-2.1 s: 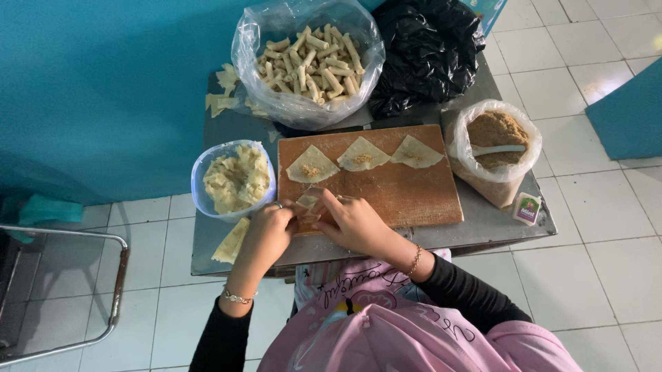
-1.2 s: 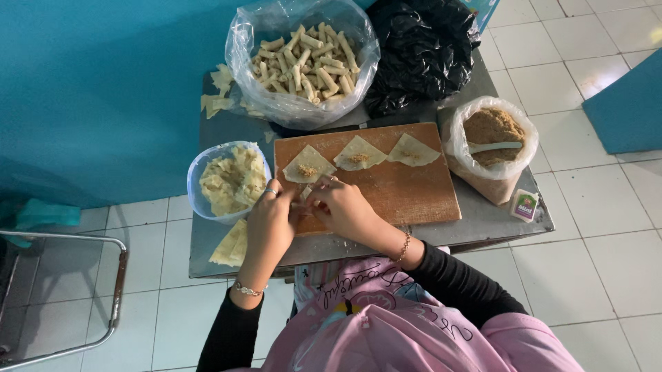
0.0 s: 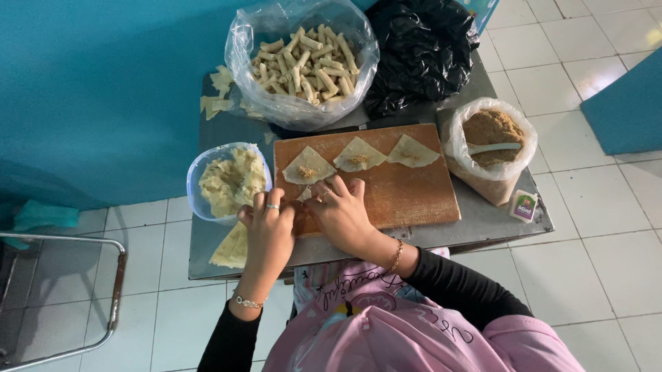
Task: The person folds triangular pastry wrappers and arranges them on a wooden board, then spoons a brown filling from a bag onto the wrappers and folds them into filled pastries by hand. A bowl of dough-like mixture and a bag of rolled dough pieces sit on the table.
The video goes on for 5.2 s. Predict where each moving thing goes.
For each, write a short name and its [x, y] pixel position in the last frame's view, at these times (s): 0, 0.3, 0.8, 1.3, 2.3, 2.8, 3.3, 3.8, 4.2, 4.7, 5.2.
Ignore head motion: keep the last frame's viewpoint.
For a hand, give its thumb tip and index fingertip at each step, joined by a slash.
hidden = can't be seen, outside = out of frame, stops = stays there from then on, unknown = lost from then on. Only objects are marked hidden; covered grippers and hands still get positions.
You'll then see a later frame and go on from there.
filled pastry wrapper: [304, 196] [303, 196] [302, 195] [304, 189] [309, 121] hidden hidden hidden hidden hidden hidden
left hand: [286, 222]/[288, 220] [294, 225]/[293, 221] [291, 222]/[299, 194] [294, 216]/[296, 204] [297, 197]/[302, 183] [329, 168]/[331, 165] [336, 156]/[342, 145] [350, 153]/[358, 141] [337, 162]/[346, 160] [343, 165]/[348, 159] [350, 156]/[349, 155]
right hand: [312, 213]/[310, 207] [312, 211]/[308, 201] [321, 208]/[308, 195] [327, 206]/[309, 187] [323, 131]/[322, 98] [378, 158]/[381, 147] [372, 157]/[374, 141] [366, 163]/[369, 139] [368, 171]/[358, 131] [361, 169]/[359, 139] [360, 162]/[360, 141]

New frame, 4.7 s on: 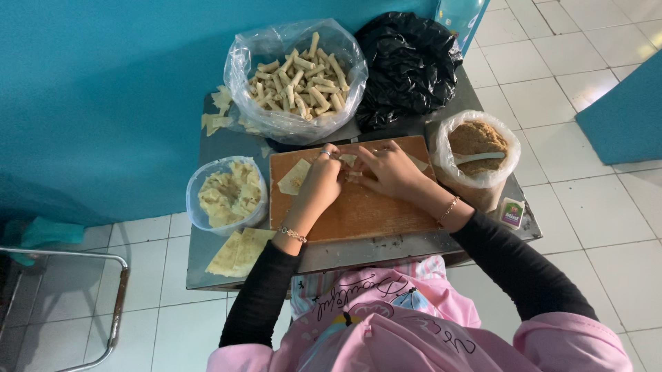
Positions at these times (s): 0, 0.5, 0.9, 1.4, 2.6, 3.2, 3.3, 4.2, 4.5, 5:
filled pastry wrapper: [349, 162] [349, 161] [346, 158] [347, 157] [345, 154] [347, 150] [346, 149] [340, 144] hidden hidden
filled pastry wrapper: [417, 162] [417, 162] [417, 162] [417, 162] [417, 162] [417, 162] [417, 162] [417, 162] [417, 162] [402, 164]
left hand: [339, 177]/[344, 171] [346, 168]/[345, 167] [350, 167]/[346, 159] [347, 168]/[347, 163] [335, 165]/[338, 166] [335, 166]/[336, 166] [335, 166]/[336, 168] [341, 178]/[338, 179] [370, 178]/[360, 176] [380, 165]/[374, 161]
right hand: [356, 180]/[353, 151] [355, 174]/[354, 154] [357, 168]/[354, 165] [359, 173]/[354, 163] [355, 163]/[355, 158] [363, 157]/[357, 150] [359, 152]/[354, 150] [351, 141]/[343, 135] [334, 111]/[325, 85] [420, 167]/[428, 160]

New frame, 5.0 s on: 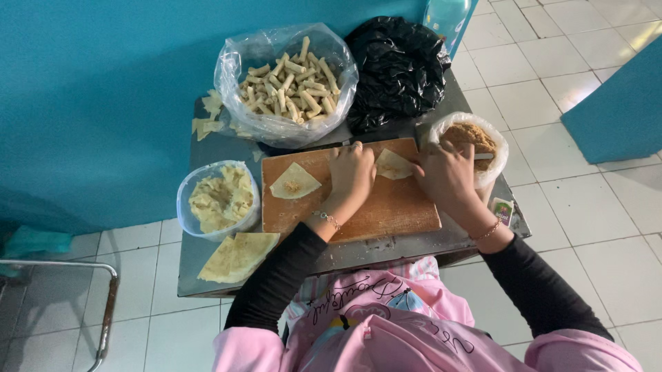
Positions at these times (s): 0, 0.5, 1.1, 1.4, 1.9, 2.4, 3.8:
left hand: [373, 167]/[366, 164] [373, 172]/[372, 167] [388, 165]/[393, 152] [382, 166]/[391, 160] [380, 169]/[385, 165] [384, 166]/[379, 165] [377, 162]/[379, 160]
right hand: [412, 168]/[419, 162] [407, 169]/[412, 163] [403, 169]/[403, 143] [400, 171]/[394, 142] [398, 179]/[397, 145] [393, 165]/[392, 158] [393, 165]/[390, 158]

